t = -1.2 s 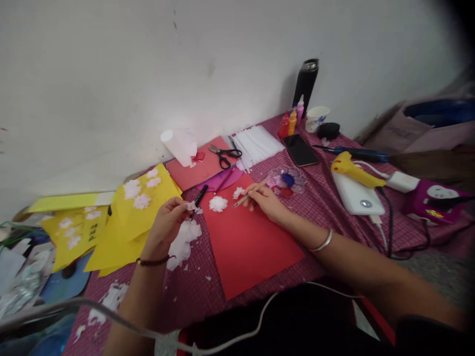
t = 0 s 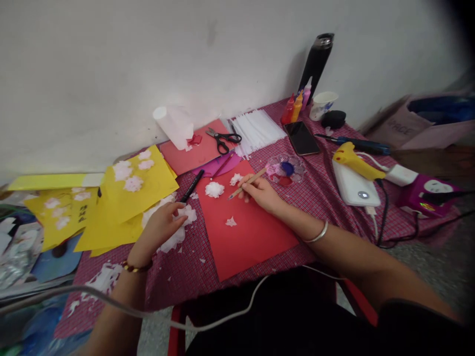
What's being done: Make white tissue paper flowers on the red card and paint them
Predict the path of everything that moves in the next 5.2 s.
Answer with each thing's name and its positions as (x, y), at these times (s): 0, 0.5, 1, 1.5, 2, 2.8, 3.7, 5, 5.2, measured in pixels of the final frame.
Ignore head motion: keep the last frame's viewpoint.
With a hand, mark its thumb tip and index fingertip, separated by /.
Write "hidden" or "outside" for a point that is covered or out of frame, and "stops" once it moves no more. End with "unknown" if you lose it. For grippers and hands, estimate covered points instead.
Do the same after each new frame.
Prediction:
wooden paintbrush: (247, 184) (247, 185) (248, 185) (245, 186) (244, 199) (241, 195) (239, 202) (256, 171) (273, 158)
white tissue square: hidden hidden (225, 212) (221, 208) (232, 210) (237, 208) stops
white tissue square: hidden hidden hidden hidden hidden (219, 201) (214, 203) (223, 187) (249, 167)
left hand: (187, 217)/(187, 210) (189, 210)/(185, 215) (225, 208)/(222, 211) (221, 204)/(211, 210) (233, 209)/(229, 205) (219, 201)/(215, 204) (215, 205)/(211, 205) (224, 189)/(221, 182) (229, 182)/(227, 183)
right hand: (239, 184)/(240, 187) (240, 184)/(239, 187) (240, 184)/(239, 186) (236, 188)/(236, 191) (231, 205)/(236, 202) (236, 195)/(231, 200) (236, 204)/(227, 207) (254, 166)/(252, 170) (264, 155)/(262, 159)

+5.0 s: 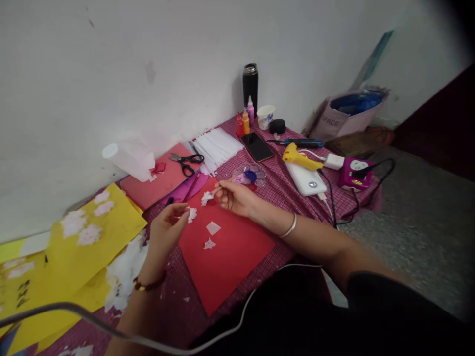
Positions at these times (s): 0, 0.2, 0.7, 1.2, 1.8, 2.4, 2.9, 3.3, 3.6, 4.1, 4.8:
wooden paintbrush: (220, 189) (234, 172) (221, 183) (214, 189) (215, 186) (222, 189) (221, 191) (221, 192) (213, 204) (215, 217) (218, 205)
white tissue square: (192, 213) (214, 186) (207, 197) (206, 199) (206, 197) hidden hidden hidden hidden hidden hidden
white tissue square: hidden hidden hidden hidden hidden hidden hidden (150, 246) (179, 243) (201, 237) (218, 263)
left hand: (193, 214)/(190, 208) (199, 205)/(198, 206) (203, 200)/(203, 204) (204, 200)/(203, 204) (204, 202)/(203, 205) (142, 236)/(142, 240) (167, 249)/(164, 245) (148, 247)/(151, 252) (178, 240)/(177, 246) (203, 230)/(203, 236) (203, 227)/(200, 233)
right hand: (218, 184)/(216, 189) (225, 172)/(224, 176) (214, 188)/(213, 192) (209, 194)/(208, 196) (210, 190)/(209, 194) (212, 192)/(215, 197) (212, 195)/(215, 200) (212, 195)/(214, 200) (205, 209)/(203, 210) (201, 230)/(206, 223) (206, 214)/(211, 208)

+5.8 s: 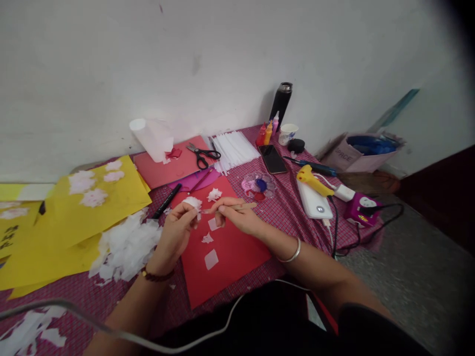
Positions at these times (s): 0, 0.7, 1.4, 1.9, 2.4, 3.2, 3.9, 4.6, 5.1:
wooden paintbrush: (230, 208) (229, 198) (236, 190) (239, 185) (241, 182) (227, 186) (239, 185) (234, 192) (228, 198)
white tissue square: (214, 224) (214, 224) (214, 224) (214, 224) (214, 224) (214, 224) (214, 224) (208, 213) (207, 212)
white tissue square: (197, 214) (209, 209) (217, 195) (218, 193) (219, 192) (216, 192) hidden hidden hidden
left hand: (199, 211)/(194, 216) (206, 213)/(206, 214) (202, 193)/(201, 183) (210, 198)/(211, 199) (214, 195)/(213, 198) (212, 194)/(210, 197) (205, 210)/(205, 210) (211, 216)/(204, 214) (209, 212)/(204, 208)
right hand: (217, 207)/(208, 215) (222, 191)/(216, 198) (231, 185)/(231, 186) (232, 184)/(232, 187) (234, 181)/(234, 183) (223, 188)/(221, 192) (230, 183)/(231, 186) (226, 189)/(226, 193) (219, 199)/(219, 202)

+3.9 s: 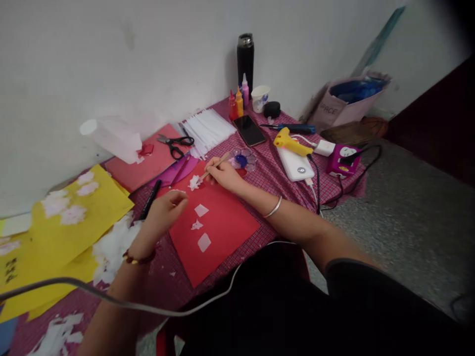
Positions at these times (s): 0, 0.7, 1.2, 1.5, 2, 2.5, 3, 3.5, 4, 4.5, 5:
wooden paintbrush: (215, 167) (207, 176) (205, 183) (202, 183) (205, 182) (204, 185) (207, 173) (214, 171) (212, 172) (218, 167) (214, 174)
white tissue square: (201, 211) (190, 202) (188, 202) (181, 200) (184, 200) (182, 203) (189, 185) hidden hidden hidden hidden
left hand: (187, 201)/(188, 200) (193, 204)/(187, 204) (189, 202)/(185, 199) (176, 197)/(177, 196) (185, 205)/(185, 203) (181, 203)/(180, 205) (181, 188)/(183, 183) (198, 195)/(193, 181) (200, 196)/(192, 177) (190, 190)/(191, 179) (198, 237)/(195, 236)
right hand: (206, 168)/(207, 171) (198, 175)/(200, 179) (196, 187)/(196, 190) (194, 184)/(194, 187) (193, 183)/(190, 190) (195, 190)/(193, 190) (202, 169)/(201, 176) (209, 171)/(209, 173) (206, 174)/(204, 177) (210, 167)/(211, 170) (204, 176)/(205, 178)

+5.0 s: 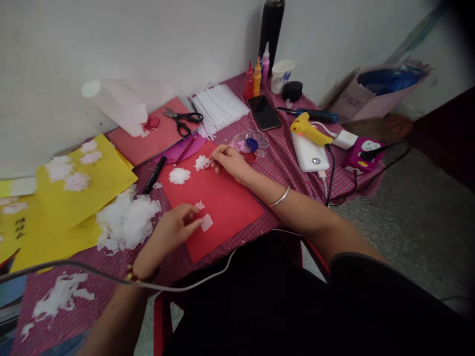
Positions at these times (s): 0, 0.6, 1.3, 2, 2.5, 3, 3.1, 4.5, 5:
wooden paintbrush: (222, 154) (218, 152) (210, 167) (208, 161) (221, 154) (224, 149) (223, 148) (219, 151) (227, 145)
white tissue square: (206, 222) (195, 206) (185, 184) (179, 175) (190, 158) (197, 159) (200, 159) hidden hidden
left hand: (200, 216)/(197, 215) (200, 208)/(194, 209) (188, 185)/(185, 182) (179, 175)/(176, 172) (186, 157)/(175, 160) (191, 166)/(194, 162) (195, 169)/(199, 166) (188, 168)/(194, 160) (176, 160)/(180, 153)
right hand: (211, 155)/(212, 158) (207, 154)/(209, 157) (198, 173)/(197, 174) (196, 162)/(194, 166) (203, 153)/(200, 155) (208, 145)/(203, 154) (209, 143)/(205, 152) (212, 151)/(211, 158) (220, 140)/(220, 146)

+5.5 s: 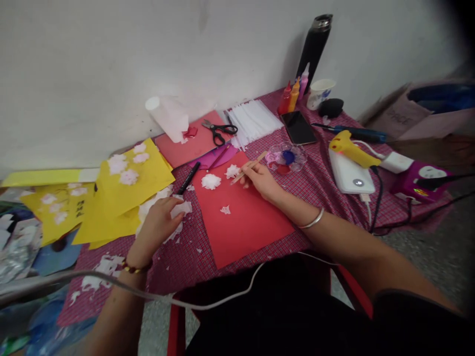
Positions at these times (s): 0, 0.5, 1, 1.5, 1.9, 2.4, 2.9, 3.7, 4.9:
wooden paintbrush: (249, 168) (249, 168) (249, 168) (245, 170) (245, 172) (243, 173) (250, 166) (252, 158) (254, 161)
white tissue square: hidden hidden hidden (190, 191) (217, 188) (219, 189) (218, 177) (229, 164) hidden
left hand: (183, 212)/(185, 204) (163, 207)/(163, 208) (178, 218)/(178, 212) (192, 194)/(190, 195) (219, 188)/(217, 189) (221, 188)/(220, 187) (219, 178)/(216, 176) (231, 163)/(232, 165) (224, 168)/(228, 164)
right hand: (240, 165)/(242, 172) (240, 165)/(242, 172) (239, 165)/(242, 173) (241, 166)/(240, 170) (238, 172)/(236, 175) (236, 173)/(234, 176) (239, 170)/(238, 168) (249, 157)/(246, 157) (248, 165)/(243, 168)

